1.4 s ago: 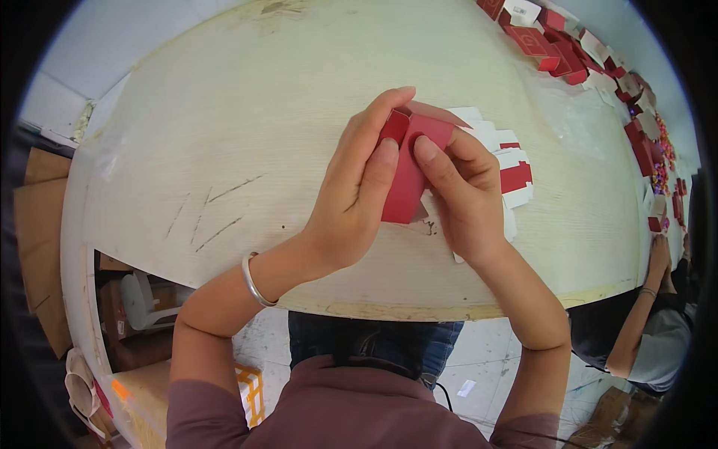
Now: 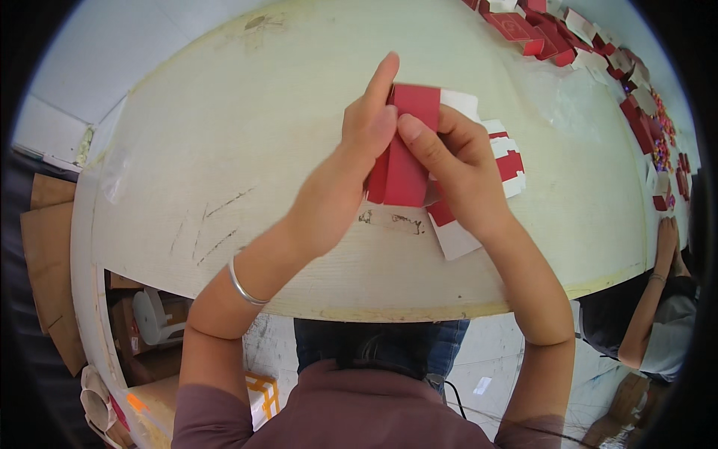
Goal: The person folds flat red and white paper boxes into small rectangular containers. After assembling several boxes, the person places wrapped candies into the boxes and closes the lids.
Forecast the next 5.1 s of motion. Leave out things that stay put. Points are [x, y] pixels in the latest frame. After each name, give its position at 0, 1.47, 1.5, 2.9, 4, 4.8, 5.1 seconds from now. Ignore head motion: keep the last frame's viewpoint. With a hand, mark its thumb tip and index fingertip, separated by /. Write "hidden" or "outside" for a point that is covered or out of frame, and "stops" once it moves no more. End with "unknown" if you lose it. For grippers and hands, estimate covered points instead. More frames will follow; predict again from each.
red and white paper box: [406, 146] [387, 104] [388, 101] [369, 181] [349, 198] [352, 135] [345, 140]
left hand: [380, 113]/[380, 67] [385, 165]/[351, 81] [380, 159]/[350, 80] [369, 155]/[350, 147] [347, 132]/[340, 133] [357, 137]/[366, 131] [344, 131]/[358, 123]
right hand: [408, 117]/[386, 119] [390, 158]/[364, 134] [389, 159]/[364, 138] [389, 157]/[360, 129] [371, 166]/[349, 139] [381, 160]/[368, 118] [382, 156]/[364, 119]

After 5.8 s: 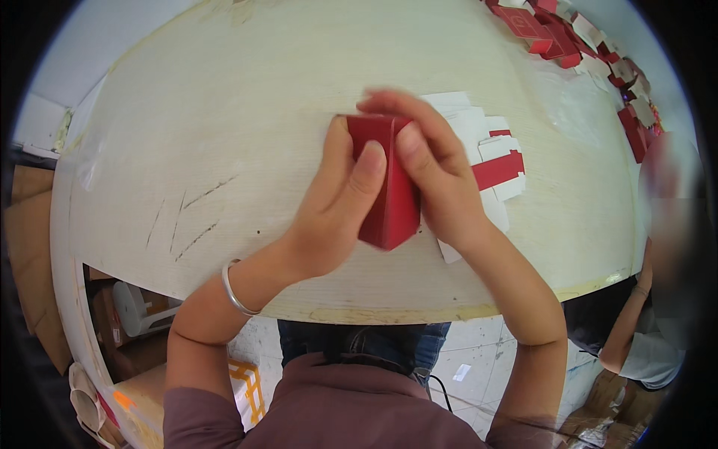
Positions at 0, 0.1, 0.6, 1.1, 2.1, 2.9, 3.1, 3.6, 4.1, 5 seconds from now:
red and white paper box: [385, 180] [376, 154] [605, 13] hidden hidden hidden hidden hidden hidden hidden
red and white paper box: [485, 180] [485, 180] [485, 180] [460, 197] [253, 110] [384, 128] [380, 134] [378, 166] [334, 140] [337, 177]
left hand: [369, 141]/[390, 125] [343, 104]/[376, 102] [317, 97]/[351, 130] [378, 138]/[382, 159] [379, 168]/[294, 35] [383, 150]/[376, 126] [355, 119]/[357, 86] [341, 135]/[359, 114] [362, 142]/[346, 95] [379, 154]/[367, 121]
right hand: [388, 140]/[371, 93] [419, 115]/[393, 82] [597, 30]/[551, 15] [450, 208]/[459, 167] [501, 53]/[446, 51] [423, 106]/[412, 81] [418, 115]/[413, 81] [424, 127]/[410, 120] [435, 116]/[396, 66] [383, 168]/[378, 127]

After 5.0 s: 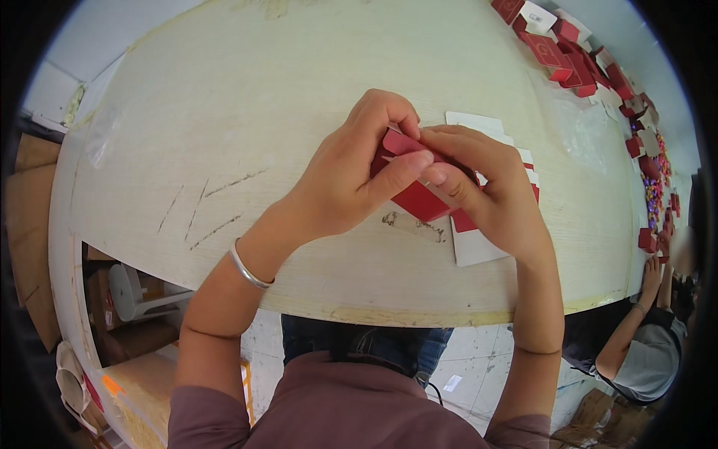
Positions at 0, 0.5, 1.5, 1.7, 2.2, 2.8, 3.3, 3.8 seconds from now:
red and white paper box: [413, 180] [416, 162] [406, 131] [410, 135] [405, 133] hidden hidden hidden
red and white paper box: [475, 219] [475, 219] [475, 219] [475, 219] [475, 219] [475, 219] [475, 202] [493, 94]
left hand: [423, 163]/[413, 131] [426, 169]/[416, 94] [367, 93]/[385, 87] [373, 102]/[388, 91] [379, 107]/[383, 109] [380, 108]/[393, 100] [420, 146]/[424, 141] [449, 236]/[418, 79]
right hand: [426, 176]/[422, 138] [446, 157]/[427, 120] [432, 178]/[436, 106] [444, 167]/[441, 115] [451, 142]/[431, 117] [472, 179]/[478, 118] [470, 226]/[485, 182] [536, 78]/[497, 77]

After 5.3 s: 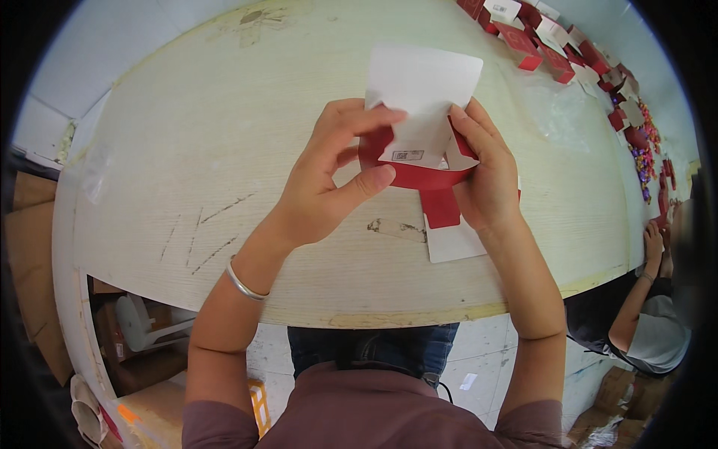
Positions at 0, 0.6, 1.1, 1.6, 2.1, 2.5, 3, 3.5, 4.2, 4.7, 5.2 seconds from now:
red and white paper box: [420, 129] [390, 170] [408, 167] [381, 172] [388, 176] [374, 173] [374, 175] [377, 164] [408, 187] hidden hidden
red and white paper box: [454, 208] [454, 208] [454, 208] [454, 208] [454, 208] [454, 208] [454, 208] [454, 208] [454, 208] [454, 208] [483, 219]
left hand: [390, 171]/[395, 125] [354, 158]/[373, 118] [401, 187]/[378, 159] [403, 192]/[371, 133] [397, 183]/[383, 134] [397, 179]/[375, 138] [393, 186]/[392, 139] [386, 159]/[386, 129] [288, 101]/[317, 83] [348, 127]/[362, 119] [385, 157]/[388, 136]
right hand: [457, 110]/[436, 90] [422, 143]/[404, 122] [449, 129]/[422, 124] [400, 184]/[385, 136] [419, 168]/[396, 140] [415, 172]/[383, 139] [421, 165]/[393, 137] [415, 160]/[394, 121] [417, 145]/[406, 145] [458, 208]/[454, 160] [451, 233]/[465, 203]

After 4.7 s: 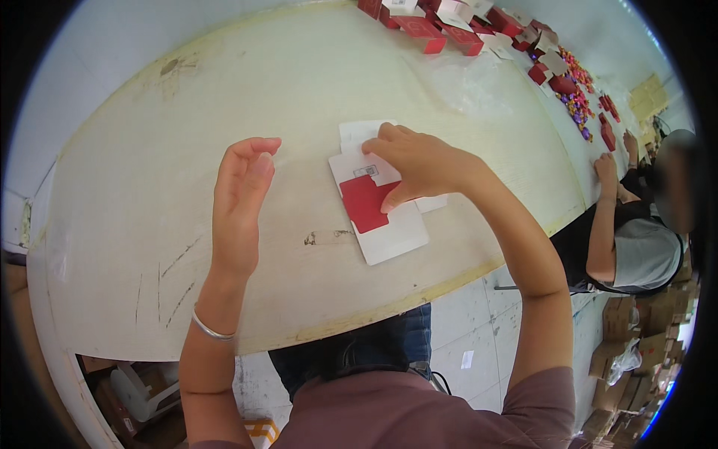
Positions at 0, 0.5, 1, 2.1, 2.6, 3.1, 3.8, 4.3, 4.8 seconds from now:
red and white paper box: [379, 200] [385, 205] [285, 151] [302, 143] [310, 162] [304, 182] [305, 181] [305, 184] [303, 192]
left hand: [260, 157]/[272, 146] [299, 176]/[300, 155] [345, 233]/[266, 122] [294, 172]/[238, 122] [297, 182]/[283, 170] [295, 177]/[279, 147] [293, 176]/[284, 143] [300, 178]/[284, 144] [300, 181]/[288, 164]
right hand: [387, 202]/[374, 158] [387, 226]/[393, 196] [318, 128]/[300, 154] [336, 126]/[331, 105] [347, 135]/[334, 112] [350, 148]/[316, 152] [327, 152]/[308, 142] [327, 159]/[307, 144] [310, 179]/[296, 167]

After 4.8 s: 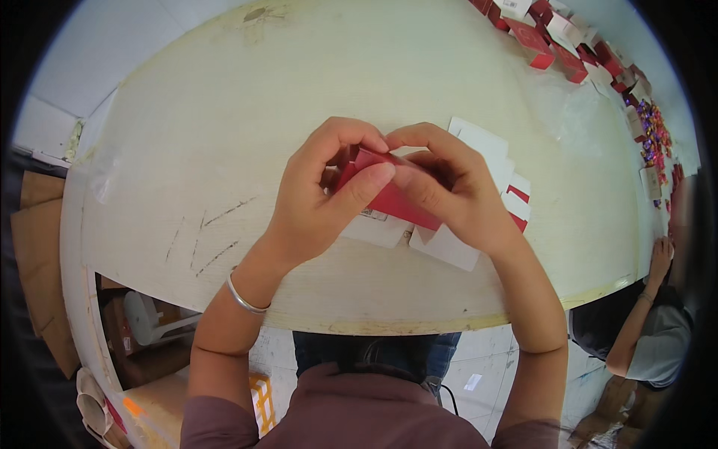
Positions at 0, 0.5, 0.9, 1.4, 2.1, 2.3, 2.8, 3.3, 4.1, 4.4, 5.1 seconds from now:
red and white paper box: [390, 191] [389, 193] [404, 197] [402, 203] [410, 205] [406, 187] [384, 157] [399, 204] [389, 181] [389, 175] [425, 131]
left hand: [387, 173]/[377, 149] [390, 172]/[370, 129] [404, 216]/[411, 145] [376, 191]/[397, 152] [395, 232]/[407, 158] [388, 185]/[384, 136] [347, 158]/[353, 122] [388, 173]/[403, 142] [364, 148]/[395, 114] [364, 152]/[394, 118] [402, 190]/[387, 96]
right hand: [398, 174]/[385, 155] [403, 171]/[386, 147] [420, 165]/[404, 147] [402, 172]/[391, 159] [410, 169]/[397, 157] [430, 154]/[405, 117] [421, 178]/[414, 113] [413, 193]/[406, 139] [421, 154]/[396, 167] [416, 152]/[393, 162] [401, 165]/[387, 179]

